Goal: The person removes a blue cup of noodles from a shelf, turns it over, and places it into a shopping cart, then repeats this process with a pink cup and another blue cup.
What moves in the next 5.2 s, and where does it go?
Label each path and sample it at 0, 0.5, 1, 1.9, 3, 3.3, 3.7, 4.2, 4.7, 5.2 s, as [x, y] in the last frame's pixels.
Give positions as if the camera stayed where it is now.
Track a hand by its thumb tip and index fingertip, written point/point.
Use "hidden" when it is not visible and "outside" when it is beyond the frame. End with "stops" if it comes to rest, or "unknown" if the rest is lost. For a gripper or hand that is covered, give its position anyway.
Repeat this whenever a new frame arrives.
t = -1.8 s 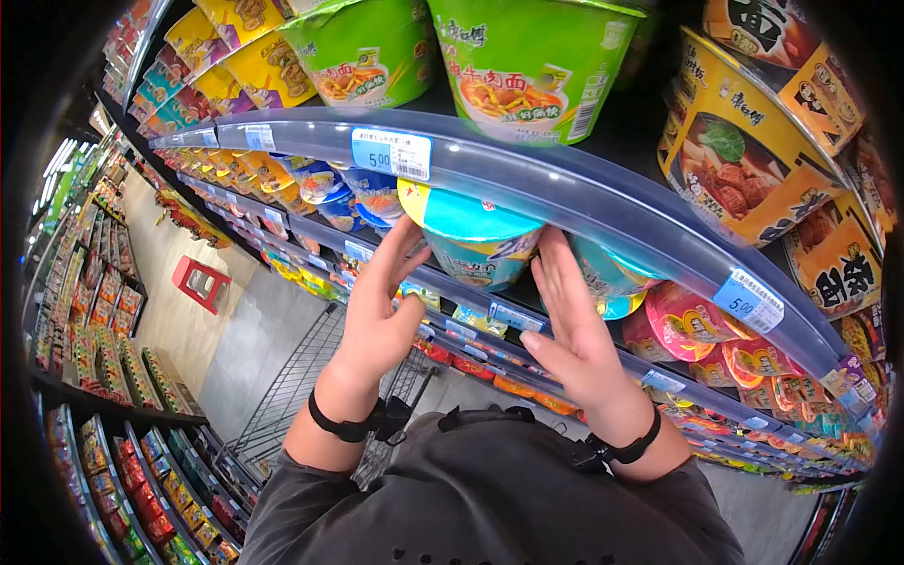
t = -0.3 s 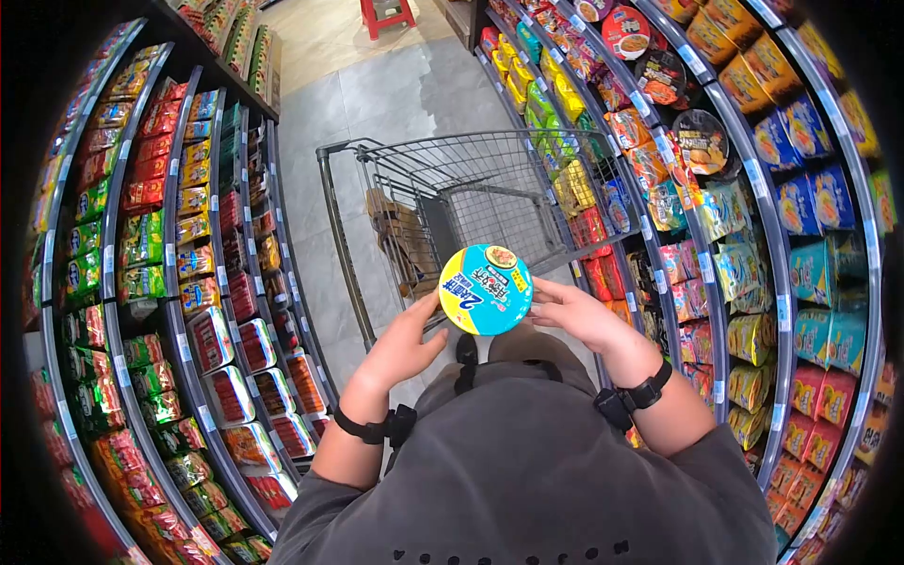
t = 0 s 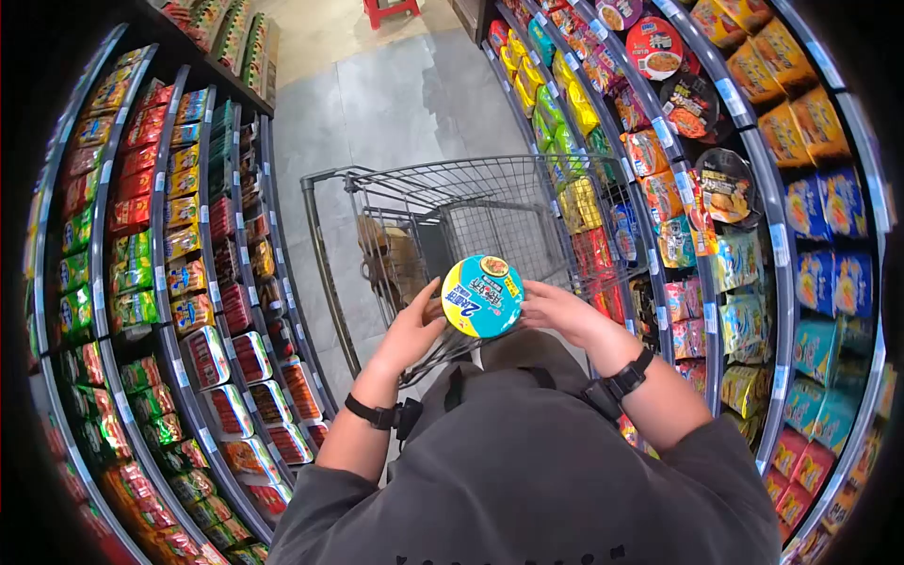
teal-blue noodle cup: [831, 424] [831, 424] [831, 424] [831, 424] [831, 424] [831, 424] [831, 424] [828, 426] [831, 444] [774, 472]
left hand: [442, 319]/[440, 284] [471, 295]/[464, 297] [470, 303]/[465, 304] [404, 345]/[408, 326] [724, 409]/[737, 403] [767, 443]/[780, 440] [821, 428]/[837, 421] [830, 406]/[842, 398] [817, 433]/[845, 414] [747, 481]/[789, 458]
right hand: [520, 302]/[509, 286] [501, 285]/[499, 284] [503, 290]/[498, 286] [600, 353]/[593, 366] [705, 515]/[705, 504] [733, 519]/[750, 500] [786, 495]/[811, 474] [804, 469]/[827, 453] [791, 497]/[822, 473] [738, 512]/[773, 481]

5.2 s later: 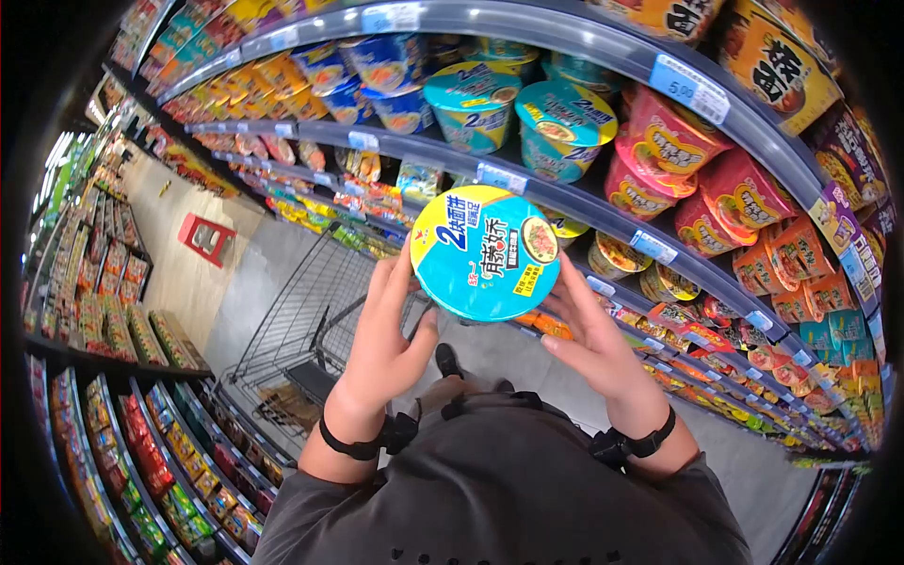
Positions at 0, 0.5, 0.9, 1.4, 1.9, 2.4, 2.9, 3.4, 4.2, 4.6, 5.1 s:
teal-blue noodle cup: [484, 254] [334, 358] [267, 408] [293, 399] [340, 380] stops
left hand: [429, 315]/[414, 236] [317, 401]/[290, 354] [264, 441]/[248, 412] [286, 420]/[284, 405] [334, 390]/[336, 391] [337, 389]/[337, 391] [316, 386]/[317, 381] [288, 417]/[291, 407] [399, 362]/[404, 338] [519, 333]/[528, 304] [580, 257]/[599, 212]
right hand: [543, 341]/[554, 249] [387, 394]/[375, 338] [294, 417]/[289, 397] [296, 389]/[305, 382] [340, 371]/[345, 372] [341, 368]/[348, 369] [336, 352]/[346, 347] [403, 367]/[404, 361] [602, 422]/[599, 399] [681, 424]/[679, 399] [704, 359]/[713, 302]

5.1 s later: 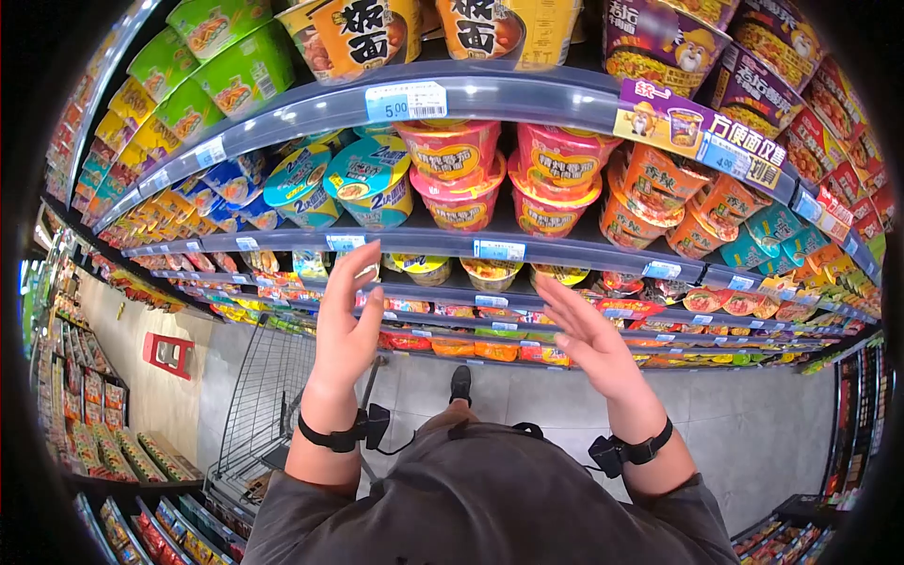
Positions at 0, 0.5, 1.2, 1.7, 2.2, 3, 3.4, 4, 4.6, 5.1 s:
pink noodle cup: [451, 150] [450, 157] [440, 161] [469, 274] [435, 418] [263, 527] [265, 528] [275, 475] [289, 456] [288, 457]
left hand: [379, 295]/[379, 251] [393, 176]/[389, 133] [388, 190]/[378, 131] [416, 350]/[397, 275] [418, 479]/[389, 424] [267, 555]/[249, 532] [265, 547]/[260, 533] [273, 490]/[278, 490] [290, 471]/[294, 475] [267, 484]/[267, 479]
right hand: [558, 342]/[548, 281] [491, 227]/[508, 149] [486, 230]/[504, 146] [553, 359]/[543, 264] [507, 444]/[479, 393] [276, 524]/[272, 511] [265, 513]/[269, 515] [271, 456]/[274, 461] [282, 446]/[291, 445] [276, 435]/[285, 431]

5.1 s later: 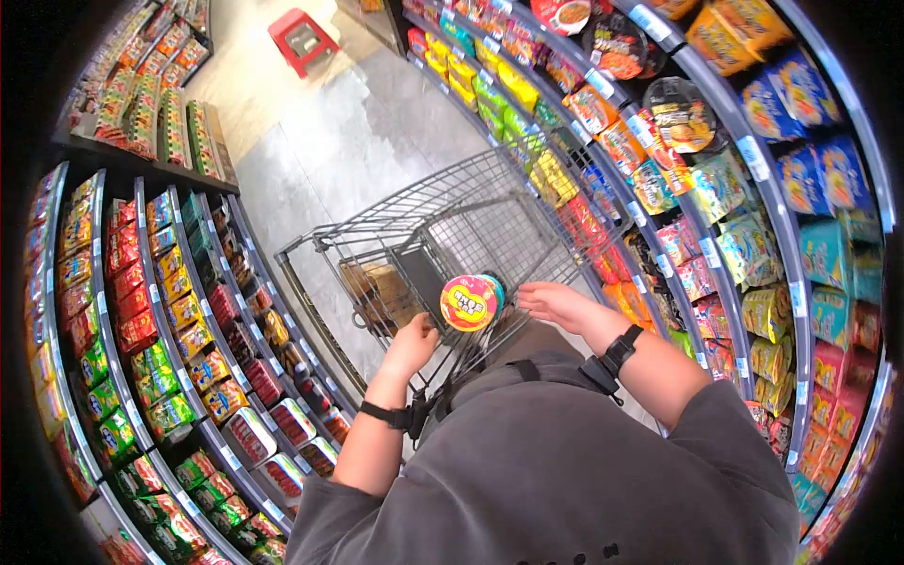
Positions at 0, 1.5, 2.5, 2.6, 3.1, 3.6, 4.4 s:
pink noodle cup: [833, 368] [833, 368] [833, 368] [833, 368] [835, 371] [834, 398] [748, 449]
left hand: [433, 331]/[425, 315] [674, 399]/[684, 380] [818, 394]/[834, 369] [819, 381]/[838, 355] [823, 378]/[843, 347] [820, 396]/[840, 380] [733, 475]/[759, 446]
right hand: [526, 298]/[520, 289] [714, 483]/[715, 467] [803, 444]/[822, 419] [810, 434]/[830, 409] [814, 413]/[835, 389] [804, 447]/[827, 416] [721, 487]/[745, 454]

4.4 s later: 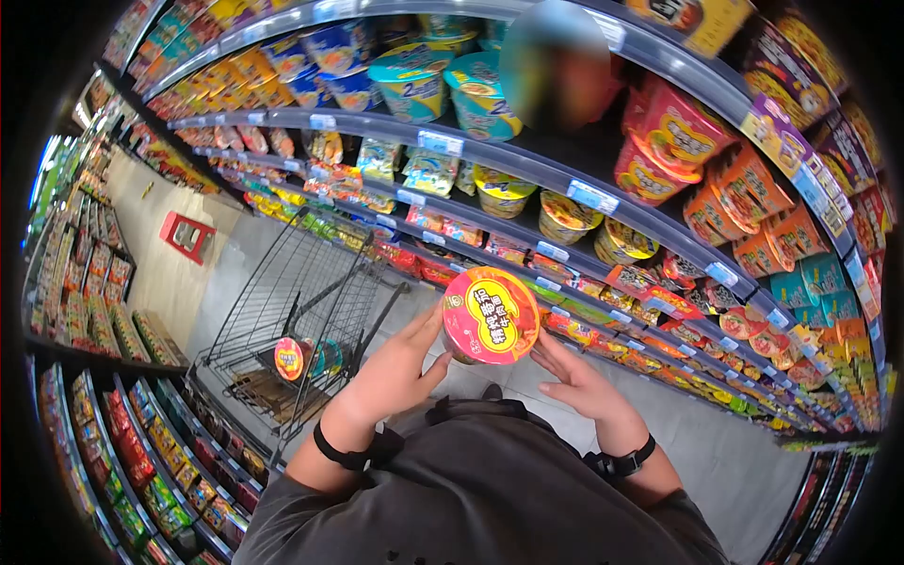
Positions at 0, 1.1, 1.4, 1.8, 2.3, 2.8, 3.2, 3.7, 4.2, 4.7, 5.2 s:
pink noodle cup: [490, 316] [224, 371] [241, 327] [300, 305] [346, 325] stops
left hand: [449, 358]/[447, 300] [212, 407]/[200, 382] [222, 347]/[219, 332] [287, 309]/[288, 309] [329, 324]/[331, 334] [314, 312]/[315, 320] [243, 320]/[248, 315] [219, 402]/[221, 393] [229, 370]/[231, 356] [310, 324]/[317, 304] [431, 295]/[437, 270]
right hand: [538, 389]/[536, 327] [240, 382]/[236, 354] [246, 330]/[250, 310] [295, 290]/[300, 294] [336, 309]/[341, 315] [336, 304]/[348, 303] [316, 283]/[322, 288] [327, 319]/[327, 318] [371, 336]/[371, 329] [526, 382]/[522, 369] [626, 391]/[620, 373]

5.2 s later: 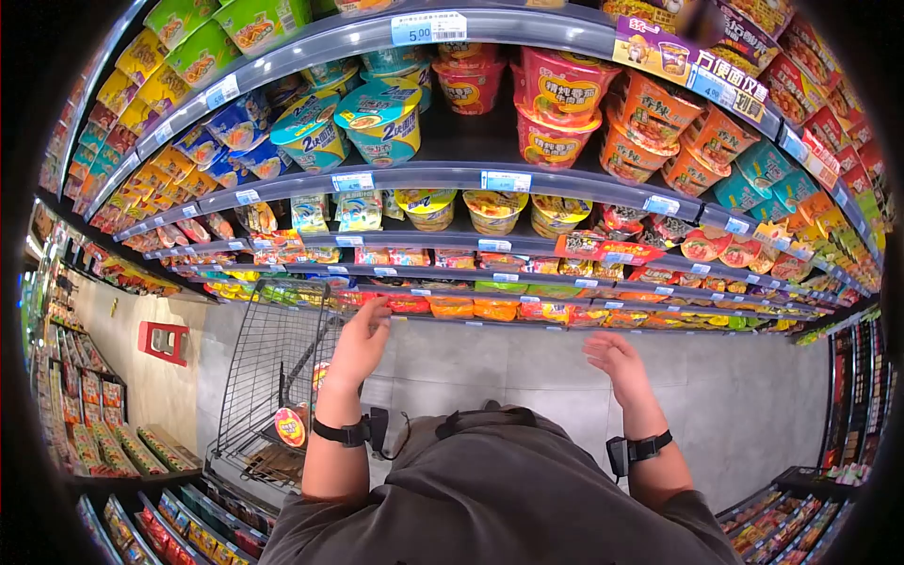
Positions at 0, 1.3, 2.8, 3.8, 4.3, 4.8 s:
teal-blue noodle cup: [381, 121] [383, 130] [399, 350] [245, 497] [235, 432] [279, 380]
left hand: [386, 324]/[385, 299] [353, 157]/[344, 119] [382, 410]/[344, 356] [255, 529]/[226, 505] [237, 470]/[225, 450] [275, 391]/[269, 387]
right hand: [606, 350]/[594, 335] [433, 153]/[434, 108] [468, 372]/[438, 316] [272, 498]/[246, 477] [251, 435]/[244, 415] [277, 370]/[281, 370]

